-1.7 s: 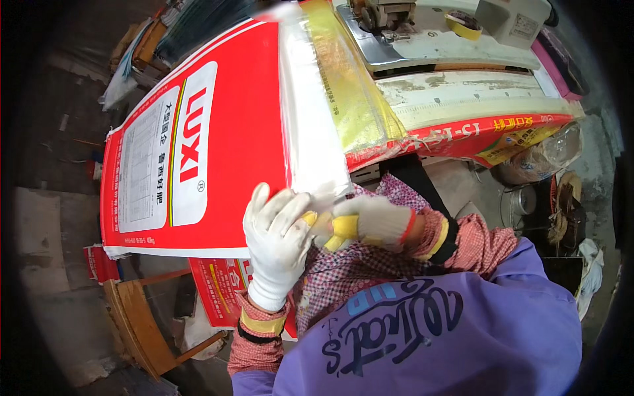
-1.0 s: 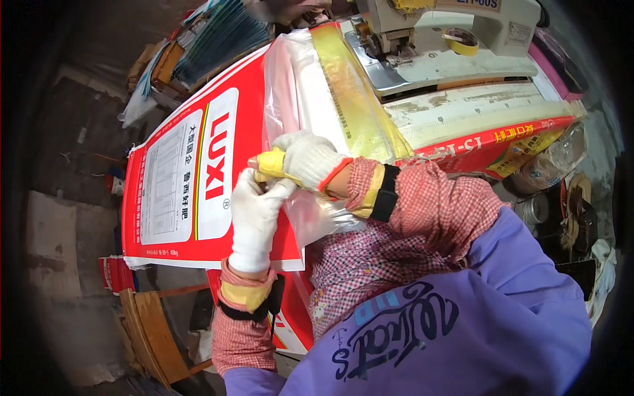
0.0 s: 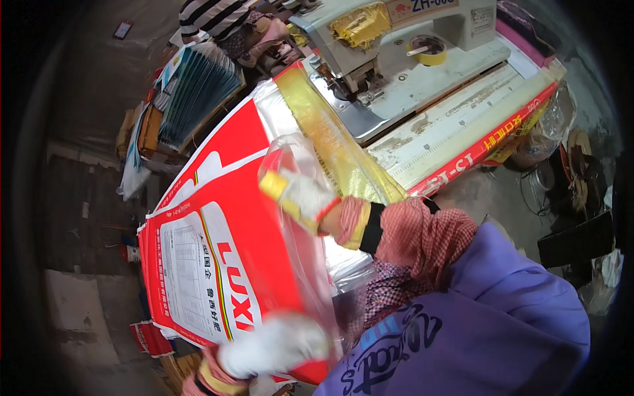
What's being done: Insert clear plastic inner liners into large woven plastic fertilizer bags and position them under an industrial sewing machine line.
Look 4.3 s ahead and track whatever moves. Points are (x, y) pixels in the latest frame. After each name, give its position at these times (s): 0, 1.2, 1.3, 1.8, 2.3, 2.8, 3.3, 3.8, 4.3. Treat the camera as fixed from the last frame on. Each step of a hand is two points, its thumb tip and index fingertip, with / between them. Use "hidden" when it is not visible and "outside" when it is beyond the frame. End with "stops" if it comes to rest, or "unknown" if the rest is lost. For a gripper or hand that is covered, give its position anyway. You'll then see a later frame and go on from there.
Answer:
red LUXI woven bag with clear liner: (238, 257) (308, 215) (294, 219) (330, 222) (295, 220) (359, 218) (353, 211) (303, 172) (321, 126)
left hand: (317, 350)/(321, 343) (205, 3)/(191, 11) (202, 17)/(187, 26) (236, 24)/(229, 24) (251, 29)/(245, 31) (322, 89)/(326, 84) (330, 114)/(329, 111) (270, 31)/(268, 24) (392, 208)/(404, 186)
right hand: (281, 192)/(275, 188) (364, 262)/(355, 259) (370, 223)/(366, 213) (389, 207)/(390, 166) (339, 211)/(332, 191) (441, 213)/(430, 203) (458, 230)/(451, 228) (355, 126)/(357, 127) (344, 126)/(344, 124)

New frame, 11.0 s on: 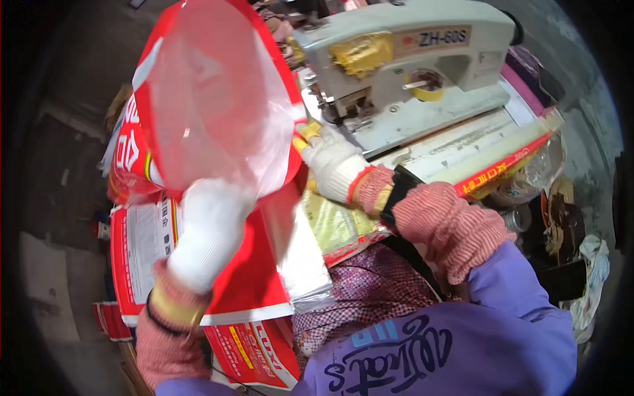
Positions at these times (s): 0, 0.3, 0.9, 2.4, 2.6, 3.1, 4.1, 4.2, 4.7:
red LUXI woven bag with clear liner: (203, 119) (183, 159) (239, 232) (272, 347) (272, 348) (274, 340) stops
red LUXI woven bag with clear liner: (233, 257) (233, 257) (233, 257) (233, 257) (233, 257) (233, 257) (195, 234) (192, 234) (183, 230)
left hand: (230, 208)/(233, 208) (108, 279)/(98, 261) (206, 368)/(211, 351) outside outside/(300, 391) (284, 394)/outside (264, 293)/(265, 285) (275, 306)/(279, 297) (236, 244)/(233, 239)
right hand: (313, 167)/(301, 137) (249, 214)/(255, 208) (317, 316)/(307, 317) (265, 306)/(276, 305) (264, 311)/(270, 307) (254, 347)/(251, 337) (291, 228)/(291, 244) (276, 217)/(278, 231) (226, 239)/(245, 224)

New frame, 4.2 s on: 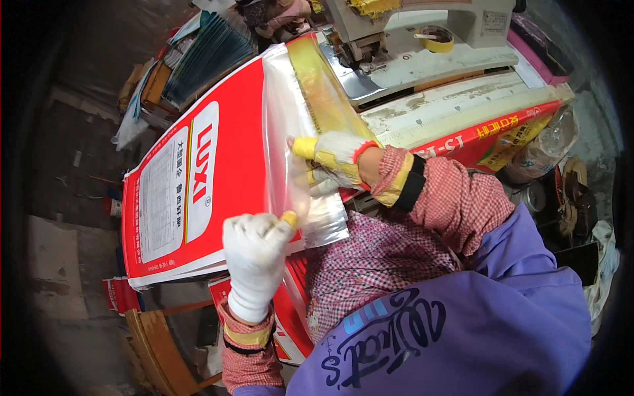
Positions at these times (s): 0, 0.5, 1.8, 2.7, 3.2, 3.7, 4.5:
red LUXI woven bag with clear liner: (208, 173) (205, 173) (219, 206) (209, 179) (237, 190) (243, 193) (297, 218)
left hand: (286, 233)/(291, 220) (251, 171)/(249, 169) (244, 114)/(251, 96) outside/(213, 2) outside outside (322, 64)/(326, 61)
right hand: (293, 145)/(294, 162) (241, 170)/(261, 159) (230, 164)/(241, 141) (237, 276)/(212, 248) (381, 142)/(399, 115) (354, 175)/(351, 158) (425, 203)/(417, 195)

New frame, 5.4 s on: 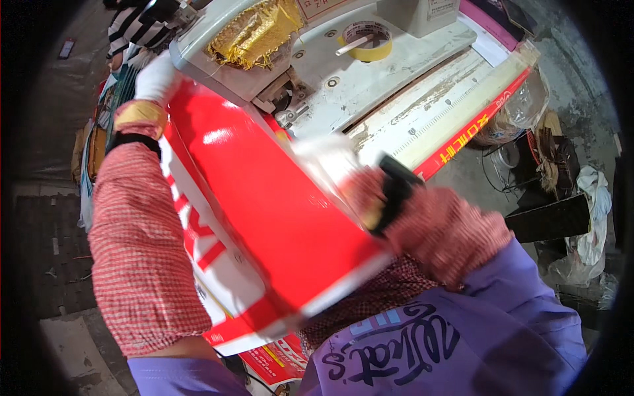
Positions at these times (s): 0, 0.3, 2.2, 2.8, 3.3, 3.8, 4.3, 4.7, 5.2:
red LUXI woven bag with clear liner: (253, 213) (224, 218) (172, 213) (156, 184) (166, 231) (185, 209) (152, 149) (127, 147) (152, 231)
left hand: (186, 67)/(180, 61) (192, 107)/(190, 102) (288, 369)/(271, 362) (213, 312)/(192, 301) (359, 332)/(351, 318) (358, 346)/(351, 343) (289, 193)/(282, 189) (199, 245)/(197, 247) (153, 382)/(131, 387)
right hand: (288, 175)/(294, 163) (279, 151)/(277, 143) (264, 196)/(266, 192) (222, 199)/(226, 196) (212, 199)/(217, 196) (299, 207)/(305, 205) (266, 157)/(262, 163) (248, 182)/(232, 151) (214, 357)/(199, 342)

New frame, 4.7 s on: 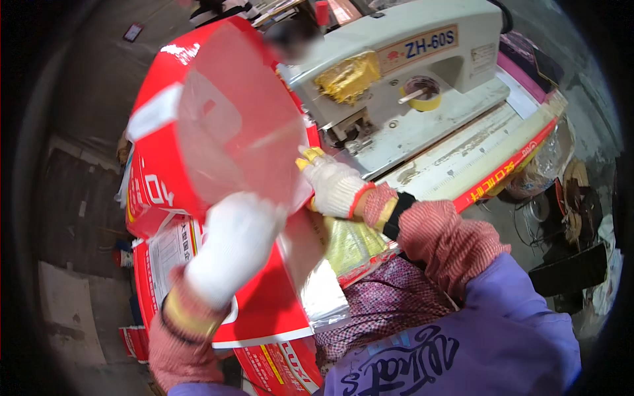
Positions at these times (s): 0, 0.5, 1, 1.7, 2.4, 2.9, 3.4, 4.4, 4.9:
red LUXI woven bag with clear liner: (203, 134) (197, 223) (241, 262) (270, 377) (288, 375) (280, 367) (297, 361) stops
red LUXI woven bag with clear liner: (248, 287) (248, 287) (248, 287) (248, 287) (248, 287) (248, 287) (248, 287) (221, 287) (202, 289)
left hand: (269, 224)/(266, 226) (163, 339)/(137, 334) (224, 358)/(233, 347) outside outside outside (270, 375)/(255, 375) (304, 326)/(302, 323) (218, 296)/(222, 297)
right hand: (313, 191)/(304, 162) (234, 336)/(224, 320) (328, 269)/(309, 284) (279, 329)/(266, 322) (281, 332)/(292, 323) (267, 339)/(279, 331) (309, 365)/(309, 359) (304, 258)/(308, 266) (271, 275)/(282, 262)

